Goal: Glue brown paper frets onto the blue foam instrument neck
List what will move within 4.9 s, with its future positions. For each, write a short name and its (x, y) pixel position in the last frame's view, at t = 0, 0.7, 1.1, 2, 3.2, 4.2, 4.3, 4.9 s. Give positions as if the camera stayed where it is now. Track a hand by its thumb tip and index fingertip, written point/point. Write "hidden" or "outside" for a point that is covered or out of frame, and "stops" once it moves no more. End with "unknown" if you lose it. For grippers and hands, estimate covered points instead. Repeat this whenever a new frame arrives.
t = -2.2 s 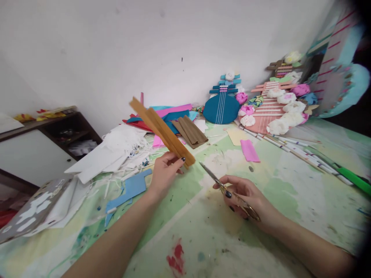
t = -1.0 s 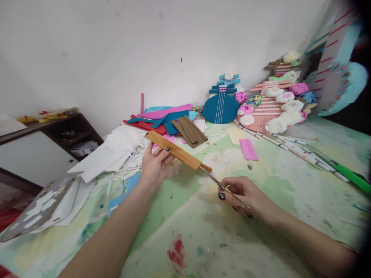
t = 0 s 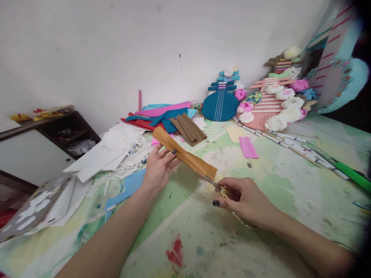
left hand: (177, 152)/(168, 143) (178, 154)/(170, 143) (179, 153)/(171, 144) (179, 153)/(170, 143) (181, 154)/(171, 143) (186, 155)/(179, 149) (186, 155)/(181, 150) (186, 157)/(182, 151)
right hand: (213, 199)/(224, 201) (212, 199)/(227, 201) (213, 200)/(227, 200) (214, 194)/(223, 194) (214, 196)/(222, 194) (214, 193)/(229, 199) (214, 193)/(230, 199) (215, 194)/(218, 192)

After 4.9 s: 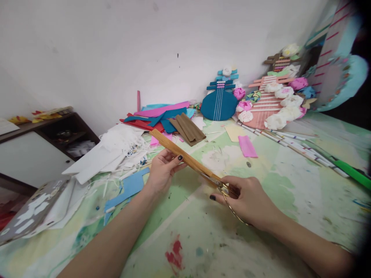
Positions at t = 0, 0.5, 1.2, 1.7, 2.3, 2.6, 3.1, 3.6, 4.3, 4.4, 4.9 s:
left hand: (185, 157)/(181, 151) (184, 156)/(180, 150) (186, 157)/(182, 152) (187, 158)/(183, 151) (191, 161)/(186, 149) (194, 163)/(189, 152) (195, 165)/(190, 156) (196, 166)/(190, 156) (199, 168)/(192, 158) stops
right hand: (214, 194)/(218, 192) (219, 195)/(215, 185) (217, 193)/(217, 185) (217, 193)/(221, 186) (215, 197)/(225, 190) (212, 196)/(222, 190) (212, 195)/(222, 190) (213, 196)/(223, 190) (211, 196)/(226, 191) (211, 196)/(227, 192) (215, 194)/(223, 179)

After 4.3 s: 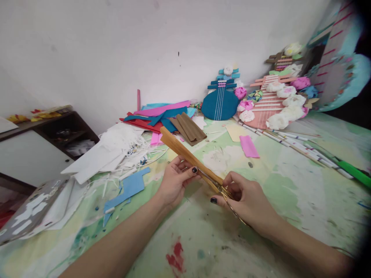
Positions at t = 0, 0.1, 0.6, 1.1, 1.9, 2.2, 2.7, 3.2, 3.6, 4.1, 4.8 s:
gold-handled scissors: (223, 192) (223, 192) (223, 190) (222, 187) (222, 187) (220, 186) (220, 186) (220, 185) (219, 185) (226, 190) (221, 192)
golden-brown crepe paper sheet: (191, 158) (192, 158) (195, 156) (195, 157) (198, 157) (196, 157) (195, 158) (195, 160) (194, 159) (203, 162) (206, 165)
left hand: (201, 168)/(193, 158) (202, 169)/(195, 157) (201, 168)/(194, 156) (202, 168)/(196, 154) (204, 172)/(203, 161) (184, 153)/(186, 149) (183, 154)/(182, 150) (185, 155)/(185, 152) (185, 154)/(184, 152) (186, 155)/(183, 148) (190, 160)/(190, 155)
right hand: (213, 197)/(228, 192) (213, 197)/(229, 193) (216, 195)/(224, 180) (220, 192)/(228, 189) (222, 189)/(231, 191) (221, 190)/(231, 191) (222, 190)/(232, 191) (220, 191)/(231, 190) (218, 191)/(227, 191) (222, 194)/(213, 174) (218, 197)/(222, 203)

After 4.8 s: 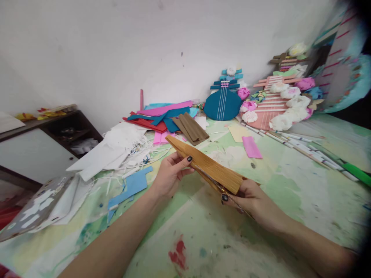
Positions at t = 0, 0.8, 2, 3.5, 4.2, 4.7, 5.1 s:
gold-handled scissors: (224, 192) (224, 190) (222, 190) (238, 178) (231, 182) stops
golden-brown crepe paper sheet: (209, 164) (213, 167) (220, 168) (234, 154) stops
narrow golden-brown paper strip: hidden hidden (224, 199) (197, 164) (185, 155) (185, 154) (181, 154)
left hand: (193, 159)/(193, 154) (196, 163)/(193, 162) (219, 185)/(215, 180) (198, 162)/(199, 159) (182, 149)/(178, 150) (181, 148)/(178, 147) (196, 160)/(191, 156)
right hand: (220, 197)/(224, 202) (220, 195)/(209, 182) (218, 193)/(209, 192) (225, 181)/(223, 176) (226, 193)/(223, 178) (224, 194)/(222, 179) (223, 195)/(222, 179)

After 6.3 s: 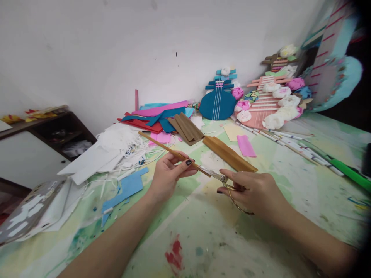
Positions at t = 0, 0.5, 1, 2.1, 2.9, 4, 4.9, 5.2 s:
gold-handled scissors: (227, 181) (235, 178) (241, 171) (240, 172) (227, 179) (227, 182) stops
narrow golden-brown paper strip: (176, 154) (173, 162) (181, 171) (182, 172) (176, 157) (185, 162) (191, 167) (192, 167)
left hand: (193, 161)/(187, 158) (197, 167)/(191, 163) (206, 178)/(202, 174) (209, 180)/(204, 173) (195, 166)/(193, 161) (198, 169)/(195, 165) (204, 175)/(200, 170) (204, 176)/(200, 171)
right hand: (222, 187)/(220, 175) (220, 178)/(226, 182) (224, 182)/(230, 175) (225, 177)/(228, 172) (226, 183)/(221, 171) (227, 183)/(221, 174) (230, 185)/(220, 175) (235, 185)/(220, 176)

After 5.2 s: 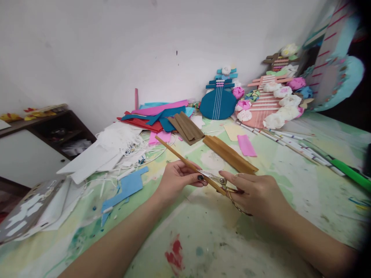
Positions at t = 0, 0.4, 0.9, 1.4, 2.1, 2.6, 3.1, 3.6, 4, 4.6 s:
gold-handled scissors: (226, 184) (225, 184) (225, 184) (224, 184) (225, 183) (238, 177) (236, 178) (237, 176) (230, 181) (231, 183)
narrow golden-brown paper strip: (192, 167) (194, 168) (196, 170) (196, 171) (198, 172) (203, 176) (214, 188) (216, 191) (209, 189) (204, 179)
left hand: (205, 175)/(201, 171) (206, 176)/(202, 171) (209, 179)/(204, 172) (210, 181)/(208, 175) (212, 186)/(212, 181) (211, 189)/(214, 187) (212, 205)/(220, 204) (217, 207)/(225, 202) (209, 196)/(218, 180) (198, 175)/(206, 177)
right hand: (236, 185)/(221, 176) (236, 184)/(220, 174) (233, 184)/(221, 174) (231, 185)/(220, 175) (222, 186)/(222, 174) (223, 175)/(225, 171) (221, 180)/(222, 182) (225, 178)/(228, 181) (228, 184)/(218, 171) (223, 185)/(226, 192)

